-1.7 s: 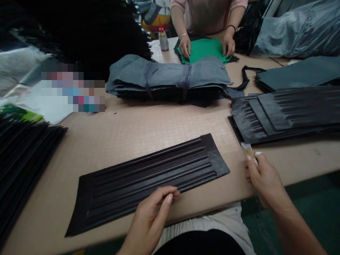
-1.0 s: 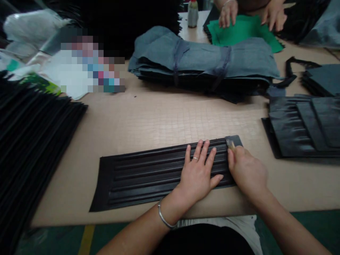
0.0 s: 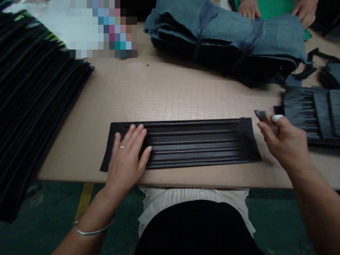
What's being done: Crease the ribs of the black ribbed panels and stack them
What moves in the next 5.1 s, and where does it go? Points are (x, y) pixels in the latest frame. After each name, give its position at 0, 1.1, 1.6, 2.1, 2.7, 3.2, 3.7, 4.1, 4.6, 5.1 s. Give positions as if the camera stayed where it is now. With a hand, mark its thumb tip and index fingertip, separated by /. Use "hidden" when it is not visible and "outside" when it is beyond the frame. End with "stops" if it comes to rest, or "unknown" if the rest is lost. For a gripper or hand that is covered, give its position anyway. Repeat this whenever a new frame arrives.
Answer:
black ribbed panel: (182, 143) (185, 146) (178, 146) (174, 144) (176, 146) (177, 146) (178, 146) (177, 147) (176, 146) (172, 146)
flat bamboo creasing tool: (271, 127) hidden hidden hidden (189, 159) (190, 160) (190, 159) (190, 159) (171, 162) (163, 165)
left hand: (151, 149)/(150, 129) (135, 180)/(138, 165) (124, 181)/(126, 163) (111, 162)/(105, 154) (117, 161)/(116, 152) (119, 162)/(119, 154) (118, 161)/(119, 153) (116, 165)/(116, 155) (119, 163)/(120, 153) (118, 161)/(122, 154)

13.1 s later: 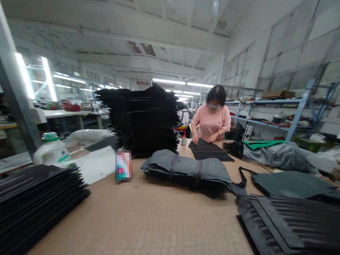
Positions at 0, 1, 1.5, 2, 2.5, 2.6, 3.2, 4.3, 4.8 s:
black ribbed panel: (297, 221) (309, 215) (309, 225) outside outside outside outside outside outside
flat bamboo creasing tool: hidden (309, 238) outside outside outside outside outside outside outside

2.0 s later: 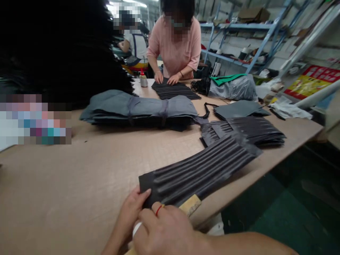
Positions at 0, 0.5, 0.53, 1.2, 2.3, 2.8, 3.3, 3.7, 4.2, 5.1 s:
black ribbed panel: (199, 172) (146, 221) (147, 220) (150, 218) (143, 224) (158, 217) (152, 221) (139, 227) (140, 228) (145, 225)
flat bamboo creasing tool: (170, 223) (208, 198) (205, 199) (181, 198) (205, 182) (201, 185) (197, 187) (145, 209) (199, 180) (196, 192)
right hand: (137, 242)/(145, 230) (201, 198)/(187, 189) (199, 198)/(185, 188) (170, 197)/(159, 188) (198, 182)/(188, 173) (194, 185)/(187, 178) (189, 188)/(181, 180) (131, 208)/(130, 209) (193, 180)/(184, 176) (198, 190)/(175, 185)

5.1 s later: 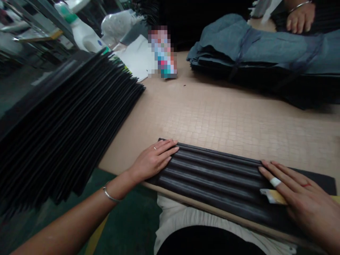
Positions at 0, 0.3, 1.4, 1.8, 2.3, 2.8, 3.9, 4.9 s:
black ribbed panel: (223, 183) (222, 152) (218, 150) (219, 151) (218, 150) (217, 149) (226, 152) (224, 155)
flat bamboo creasing tool: (297, 202) (293, 163) (252, 206) (268, 211) (293, 218) (332, 231) (263, 208) (243, 205)
left hand: (169, 157)/(179, 149) (180, 139)/(186, 131) (213, 190)/(226, 180) (210, 186)/(221, 175) (209, 185)/(220, 174) (208, 184)/(220, 174) (208, 185)/(215, 173) (154, 170)/(164, 159)
right hand: (293, 197)/(265, 171) (268, 159)/(245, 144) (233, 193)/(225, 177) (252, 198)/(239, 178) (284, 212)/(260, 184) (318, 226)/(288, 191) (253, 202)/(234, 178) (228, 196)/(216, 177)

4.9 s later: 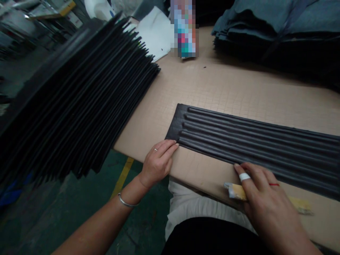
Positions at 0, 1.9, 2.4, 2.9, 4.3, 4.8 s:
black ribbed panel: (250, 145) (228, 137) (253, 143) (251, 150) (238, 162) (228, 161)
flat bamboo creasing tool: (268, 199) outside outside hidden outside (229, 126)
right hand: (249, 188)/(236, 167) outside outside/(337, 192) unknown

